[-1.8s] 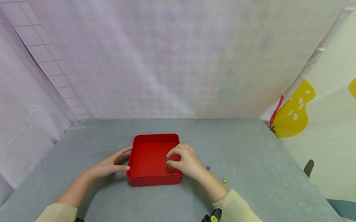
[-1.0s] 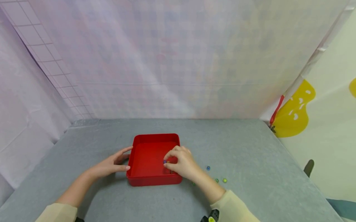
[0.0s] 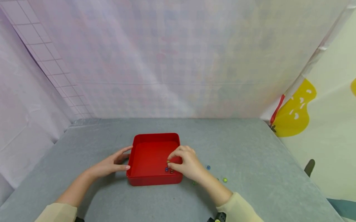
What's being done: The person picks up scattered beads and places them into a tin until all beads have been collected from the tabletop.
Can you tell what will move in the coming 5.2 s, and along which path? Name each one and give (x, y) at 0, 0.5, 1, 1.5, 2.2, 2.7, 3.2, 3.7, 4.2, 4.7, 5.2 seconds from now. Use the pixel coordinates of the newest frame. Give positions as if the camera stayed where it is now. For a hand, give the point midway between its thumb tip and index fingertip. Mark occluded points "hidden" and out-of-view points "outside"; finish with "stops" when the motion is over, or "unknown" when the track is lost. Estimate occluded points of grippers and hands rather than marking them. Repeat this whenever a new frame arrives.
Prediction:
right hand: (173, 161) (178, 159) (183, 158) (187, 157) (194, 158) (200, 160) (205, 160) (209, 162) (211, 164) (211, 165) (213, 166)

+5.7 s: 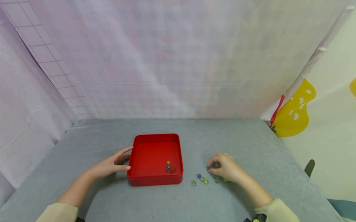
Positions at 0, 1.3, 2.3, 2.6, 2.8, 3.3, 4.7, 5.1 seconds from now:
light blue glass bead: (209, 168) (204, 163) (196, 160) (193, 158) (191, 157) (186, 156) (176, 157) (175, 157)
right hand: (212, 167) (208, 163) (200, 159) (197, 158) (195, 157) (189, 156) (180, 157) (180, 157)

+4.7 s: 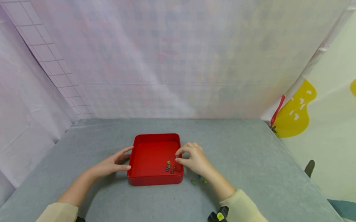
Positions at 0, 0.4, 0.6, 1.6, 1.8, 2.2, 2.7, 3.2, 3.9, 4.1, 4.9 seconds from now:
light blue glass bead: (176, 157) (175, 157) (175, 157) (153, 166) stops
right hand: (181, 157) (180, 157) (180, 157) (183, 156) (185, 155) (187, 155) (191, 157) (195, 161) (200, 165) (200, 167) (200, 175)

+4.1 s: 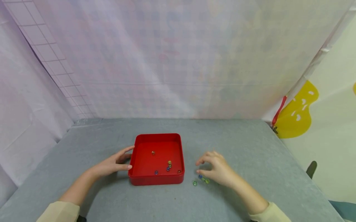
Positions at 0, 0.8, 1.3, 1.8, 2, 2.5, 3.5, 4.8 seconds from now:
green glass bead: (195, 183) (195, 183) (195, 183) (194, 183) (194, 182) (194, 183) (194, 181) (192, 171)
right hand: (201, 167) (201, 175) (199, 177) (199, 181) (199, 182) (199, 182) (200, 180) (197, 171)

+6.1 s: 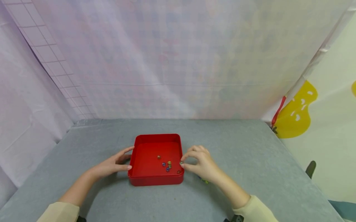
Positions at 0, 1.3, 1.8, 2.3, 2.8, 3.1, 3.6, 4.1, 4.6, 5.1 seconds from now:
green glass bead: (181, 162) (173, 156) (170, 155) (169, 153) (167, 153) (167, 152) (167, 160) stops
right hand: (186, 163) (178, 156) (176, 155) (174, 153) (173, 152) (172, 152) (172, 152) (172, 152) (174, 153) (177, 154)

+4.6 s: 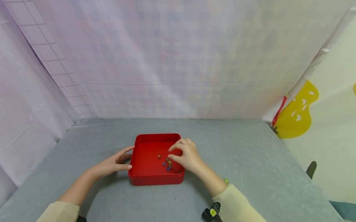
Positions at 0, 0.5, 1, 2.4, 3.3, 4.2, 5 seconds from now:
right hand: (174, 153) (177, 154) (181, 156) (192, 160) (201, 162) (211, 164) (220, 172)

